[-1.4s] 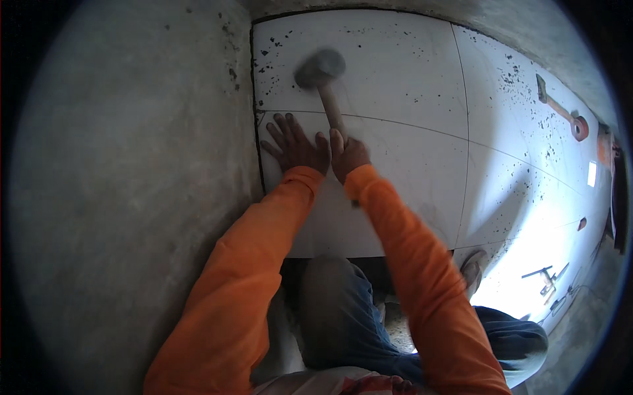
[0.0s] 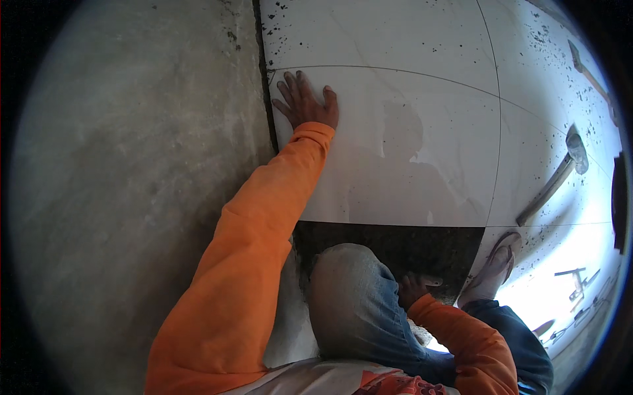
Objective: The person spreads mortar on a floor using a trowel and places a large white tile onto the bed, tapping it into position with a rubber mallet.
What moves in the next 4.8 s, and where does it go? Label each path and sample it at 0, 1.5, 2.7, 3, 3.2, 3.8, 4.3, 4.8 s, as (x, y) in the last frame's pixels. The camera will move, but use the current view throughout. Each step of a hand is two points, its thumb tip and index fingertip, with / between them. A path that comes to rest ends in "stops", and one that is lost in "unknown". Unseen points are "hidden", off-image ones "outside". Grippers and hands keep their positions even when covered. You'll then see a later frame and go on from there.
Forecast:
metal putty scraper: (430, 281) (296, 10) outside stops
left hand: (325, 91)/(297, 74) (332, 112)/(304, 91) (335, 110)/(308, 88) (331, 112)/(305, 93) (337, 110)/(316, 90) (352, 249)/(347, 234) (294, 270)/(304, 240) (356, 128)/(329, 107)
right hand: (396, 291)/(401, 283) (299, 28)/(307, 27) (269, 22)/(266, 2) (278, 39)/(272, 35) (278, 45)/(272, 32) (292, 121)/(290, 106) (341, 199)/(339, 187) (544, 181)/(550, 181)

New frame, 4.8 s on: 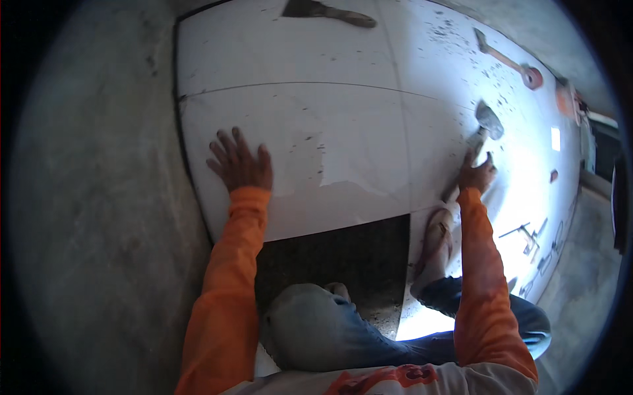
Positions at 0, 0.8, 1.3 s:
rubber mallet with wooden handle: (480, 140) (469, 173) (350, 201)
left hand: (259, 148)/(232, 130) (334, 258)/(331, 272) (263, 164)/(236, 145)
right hand: (456, 155)/(463, 153) (436, 188)/(432, 202) (339, 244)/(347, 252)

